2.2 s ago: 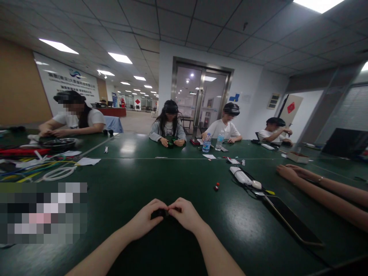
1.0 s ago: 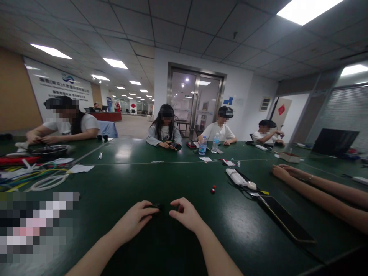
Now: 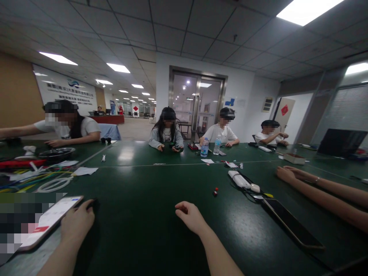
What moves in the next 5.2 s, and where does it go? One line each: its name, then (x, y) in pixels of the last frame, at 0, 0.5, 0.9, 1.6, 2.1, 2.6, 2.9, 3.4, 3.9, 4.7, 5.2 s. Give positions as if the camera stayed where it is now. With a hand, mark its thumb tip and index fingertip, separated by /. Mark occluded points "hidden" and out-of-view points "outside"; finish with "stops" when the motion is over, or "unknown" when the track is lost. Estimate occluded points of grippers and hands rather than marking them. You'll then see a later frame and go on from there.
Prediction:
small black device: (92, 204) (91, 204) (90, 204) (91, 204) (91, 204) (154, 211) (160, 220) stops
tiny memory card: hidden hidden hidden hidden hidden hidden hidden (184, 192) (197, 189) (198, 195) (194, 193)
left hand: (92, 203)/(91, 200) (91, 204)/(90, 201) (90, 204)/(90, 201) (91, 204)/(90, 201) (90, 204)/(89, 201) (149, 216)/(155, 203) (158, 226)/(164, 207) (158, 226)/(164, 212) stops
right hand: (178, 212)/(175, 207) (177, 212)/(175, 207) (178, 211)/(175, 207) (178, 212)/(175, 207) (178, 212)/(175, 207) (173, 218)/(172, 204) (167, 229)/(164, 219) (186, 195)/(184, 192) (197, 190)/(195, 188) (201, 192)/(199, 194) (195, 192)/(196, 191)

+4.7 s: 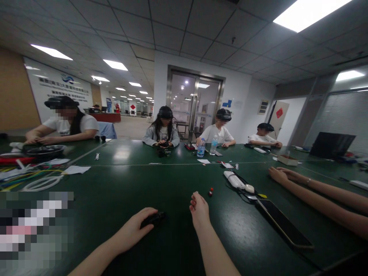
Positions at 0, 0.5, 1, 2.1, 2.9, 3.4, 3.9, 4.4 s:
small black device: (154, 219) (155, 219) (155, 219) (151, 219) (150, 220) (153, 217) (87, 203) (82, 204)
left hand: (151, 225)/(159, 211) (152, 226)/(160, 213) (152, 226)/(160, 214) (151, 227)/(157, 208) (152, 226)/(158, 214) (151, 227)/(162, 221) (88, 203)/(86, 200) (82, 204)/(79, 201)
right hand: (196, 192)/(194, 194) (191, 193)/(191, 191) (190, 192)/(188, 191) (160, 223)/(157, 218) (159, 225)/(156, 220) (161, 224)/(158, 216) (171, 212)/(168, 208) (171, 212)/(167, 208)

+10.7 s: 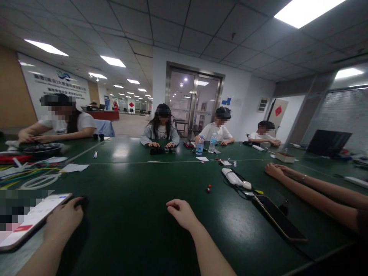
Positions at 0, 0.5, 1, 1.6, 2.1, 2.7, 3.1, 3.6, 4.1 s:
small black device: (81, 202) (81, 202) (136, 206) (154, 216) (151, 216) stops
left hand: (82, 202)/(79, 198) (81, 202)/(79, 198) (133, 211)/(138, 194) (150, 224)/(156, 208) (150, 223)/(158, 217) (149, 223)/(157, 212) (146, 225)/(153, 206) stops
right hand: (170, 209)/(166, 204) (169, 209)/(166, 205) (163, 216)/(163, 203) (182, 190)/(182, 188) (183, 191)/(183, 186) (183, 192)/(185, 186) (183, 190)/(182, 189) (183, 191)/(182, 190) (178, 194)/(180, 191)

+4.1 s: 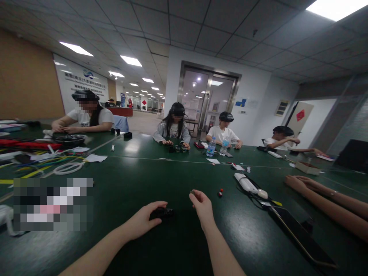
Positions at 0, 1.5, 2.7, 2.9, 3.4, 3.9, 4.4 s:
small black device: (162, 213) (162, 207) (99, 190) stops
left hand: (159, 221)/(166, 203) (156, 215)/(166, 210) (99, 191)/(98, 188) stops
right hand: (191, 195)/(191, 192) (179, 208)/(178, 201) (182, 207)/(179, 202) stops

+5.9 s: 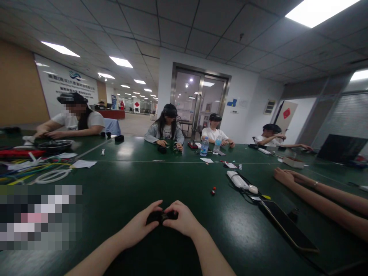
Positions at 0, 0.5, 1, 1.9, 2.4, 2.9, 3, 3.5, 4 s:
small black device: (158, 217) (159, 217) (158, 217) (157, 216) (156, 215) (156, 214) (155, 215) (155, 216) (152, 208)
tiny memory card: hidden (186, 190) (185, 189) (183, 191) (180, 193) (166, 208) hidden hidden hidden
left hand: (156, 224)/(162, 201) (155, 223)/(161, 203) (155, 223)/(161, 205) (154, 224)/(161, 205) (154, 223)/(161, 206) (154, 223)/(161, 206) (154, 223)/(160, 207) (155, 222)/(161, 207) (146, 216)/(156, 208)
right hand: (164, 224)/(164, 215) (184, 193)/(184, 191) (186, 192)/(185, 188) (185, 194)/(186, 189) (181, 196)/(181, 191) (167, 213)/(166, 207) (165, 217)/(163, 212) (164, 221)/(159, 216) (170, 211)/(170, 203)

